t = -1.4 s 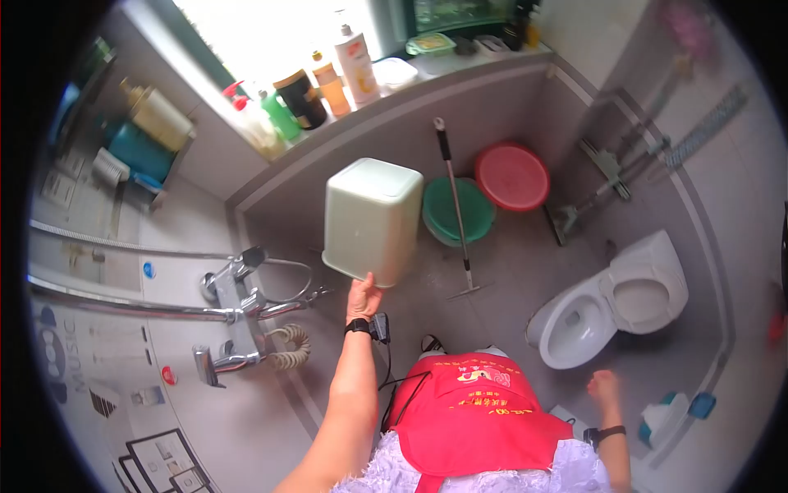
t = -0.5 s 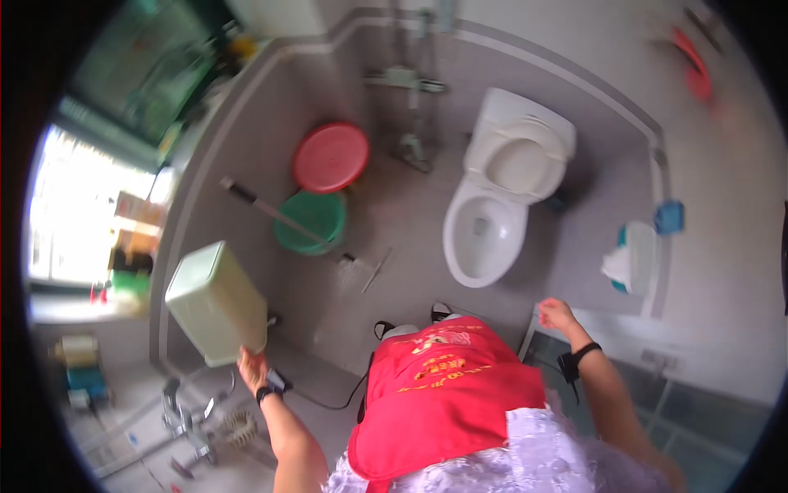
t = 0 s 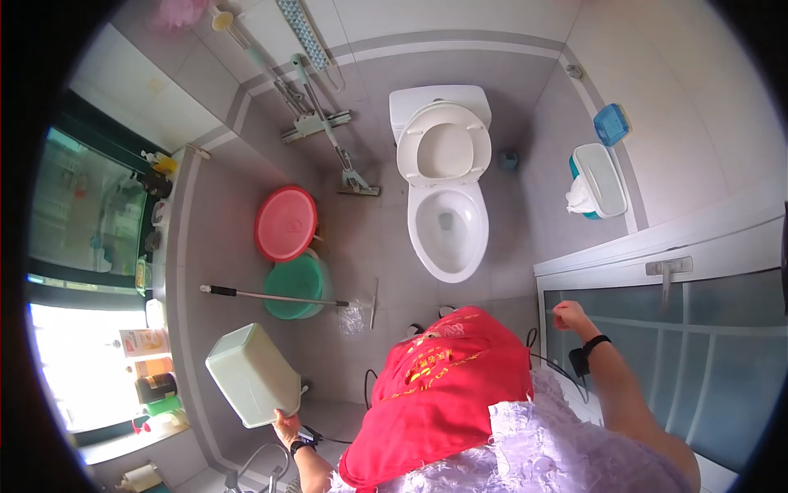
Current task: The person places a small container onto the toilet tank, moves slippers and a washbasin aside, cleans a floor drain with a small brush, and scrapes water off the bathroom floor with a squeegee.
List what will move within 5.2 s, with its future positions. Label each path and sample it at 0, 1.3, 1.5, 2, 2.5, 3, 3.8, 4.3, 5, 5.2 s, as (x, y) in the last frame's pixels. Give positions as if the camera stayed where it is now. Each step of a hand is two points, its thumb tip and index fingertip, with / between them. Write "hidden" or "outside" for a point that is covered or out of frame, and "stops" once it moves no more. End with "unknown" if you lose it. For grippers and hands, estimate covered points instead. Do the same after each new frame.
pale green plastic trash bin: (254, 375) (256, 381) (247, 383) (208, 373) (222, 355) (242, 340) (250, 344) (301, 301) (514, 234) (530, 227)
left hand: (276, 409)/(270, 401) (280, 415)/(271, 408) (277, 416)/(268, 410) (252, 401)/(241, 393) (262, 391)/(251, 383) (270, 382)/(261, 373) (277, 387)/(271, 379) (299, 350)/(297, 335) (480, 260)/(487, 251) (497, 251)/(499, 246)
right hand: (555, 310)/(554, 311) (538, 300)/(537, 301) (541, 304)/(540, 305) (539, 311)/(539, 310) (543, 305)/(542, 306) (548, 313)/(548, 314) (545, 316)/(544, 315) (522, 294)/(521, 296) (579, 245)/(560, 249) (582, 235)/(567, 238)

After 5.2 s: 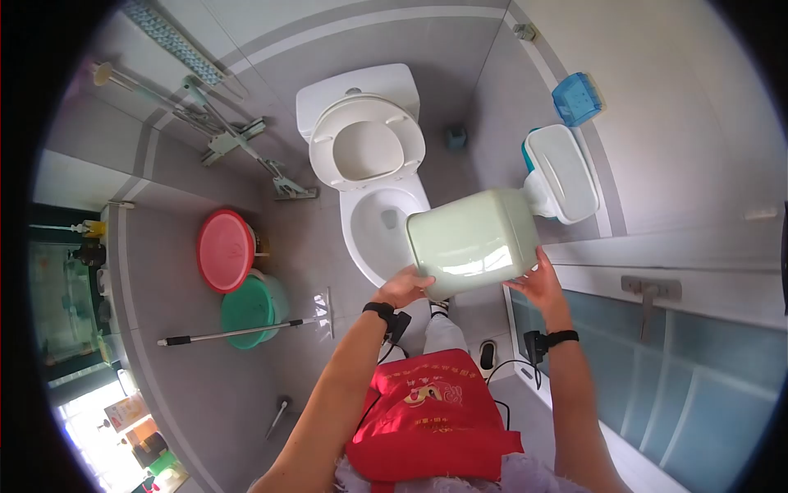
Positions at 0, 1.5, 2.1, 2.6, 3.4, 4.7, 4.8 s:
pale green plastic trash bin: (474, 242) (465, 214) (462, 207) (464, 211) stops
left hand: (433, 279)/(439, 266) (457, 217)/(467, 221) (451, 216)/(460, 218) (451, 219)/(460, 222) (463, 219)/(463, 225) (437, 276)/(441, 278) (419, 282)/(423, 284)
right hand: (541, 247)/(523, 247) (495, 218)/(489, 220) (471, 221)/(482, 204) (472, 226)/(482, 208) (472, 218)/(482, 206) (488, 293)/(498, 281) (489, 314)/(500, 304)

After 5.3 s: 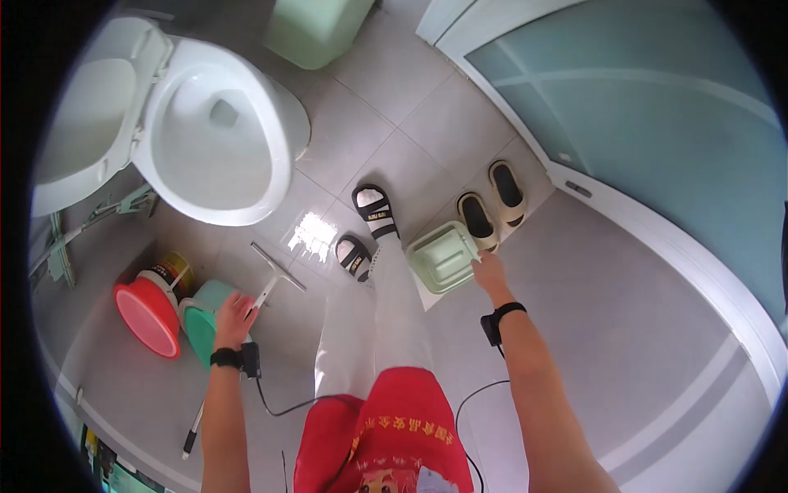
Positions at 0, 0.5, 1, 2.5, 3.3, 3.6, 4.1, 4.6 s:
pale green bin lid container: (443, 256) (438, 257) (500, 292) hidden hidden hidden hidden hidden
left hand: (232, 297)/(239, 294) (244, 296)/(246, 296) (208, 314)/(211, 308) (311, 484)/(316, 489) (337, 490)/outside outside outside outside
right hand: (474, 262)/(479, 253) (460, 237)/(464, 229) (522, 307)/(528, 302) unknown

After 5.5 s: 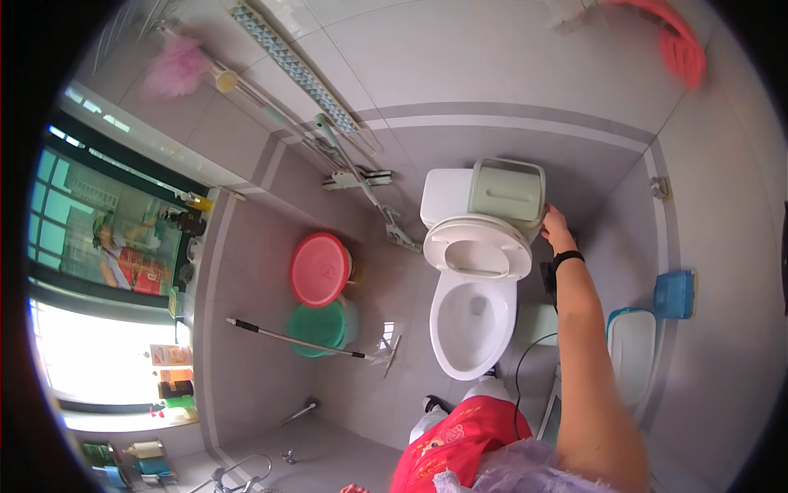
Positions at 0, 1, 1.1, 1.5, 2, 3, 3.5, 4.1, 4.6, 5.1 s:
pale green bin lid container: (507, 194) (512, 175) (501, 169) (488, 187) (485, 180) stops
left hand: (348, 488)/(355, 486) (344, 476)/(348, 474) (345, 474)/(349, 471) (347, 471)/(350, 468) (341, 478)/(343, 476) outside outside outside outside outside
right hand: (545, 216)/(543, 203) (539, 200)/(548, 192) (532, 197)/(542, 185) (516, 209)/(528, 197) (559, 259)/(574, 256) (513, 394)/(516, 392) (456, 371)/(458, 370) (273, 355)/(276, 338) (241, 324)/(257, 319) (253, 337)/(264, 338)

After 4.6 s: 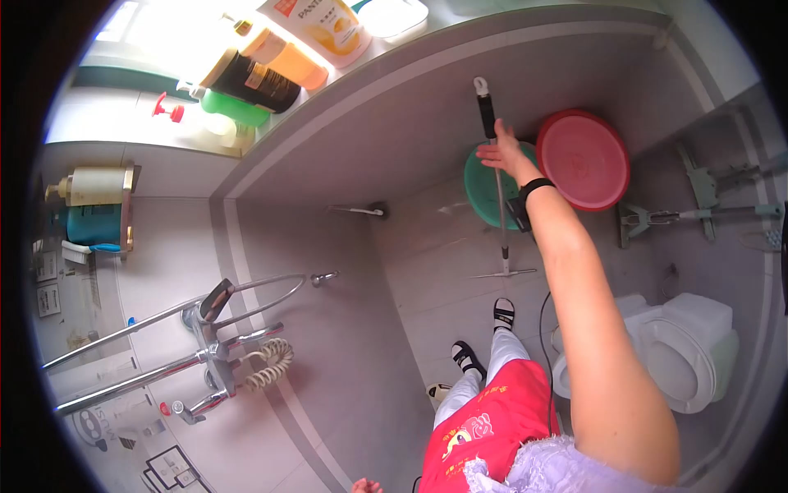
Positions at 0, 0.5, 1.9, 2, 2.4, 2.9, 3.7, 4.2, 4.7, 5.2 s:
long-handled floor squeegee: (500, 191) (506, 214) (504, 307) (509, 315) (512, 334) (501, 362) stops
left hand: (364, 481)/(372, 483) (350, 453)/(351, 452) (410, 172)/(425, 155) (417, 197)/(429, 175) (409, 207)/(407, 206) (380, 252)/(405, 248) (233, 91)/(271, 40) (210, 230)/(242, 147) (357, 468)/(402, 350) (346, 327)/(298, 284)
right hand: (499, 117)/(505, 129) (520, 172)/(509, 175) (521, 352)/(517, 357) (526, 360)/(522, 364) (523, 377)/(520, 370) (503, 357)/(510, 339) (270, 46)/(271, 41) (438, 90)/(336, 76) (779, 285)/(391, 32) (516, 329)/(507, 302)

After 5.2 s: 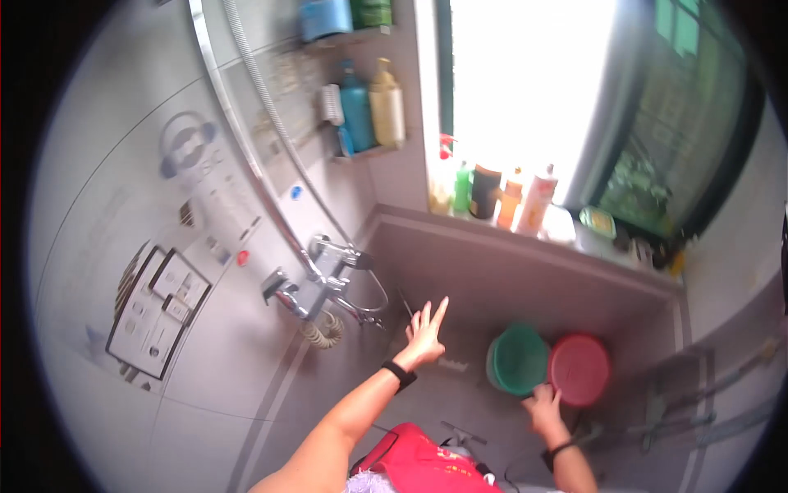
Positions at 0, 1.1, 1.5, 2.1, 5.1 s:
long-handled floor squeegee: (464, 440) (464, 462) outside outside outside
left hand: (443, 345)/(446, 303) (387, 352)/(387, 345) (446, 379)/(448, 374) (517, 483)/(518, 476) outside
right hand: (522, 408)/(522, 392) (471, 485)/(468, 490) outside outside outside

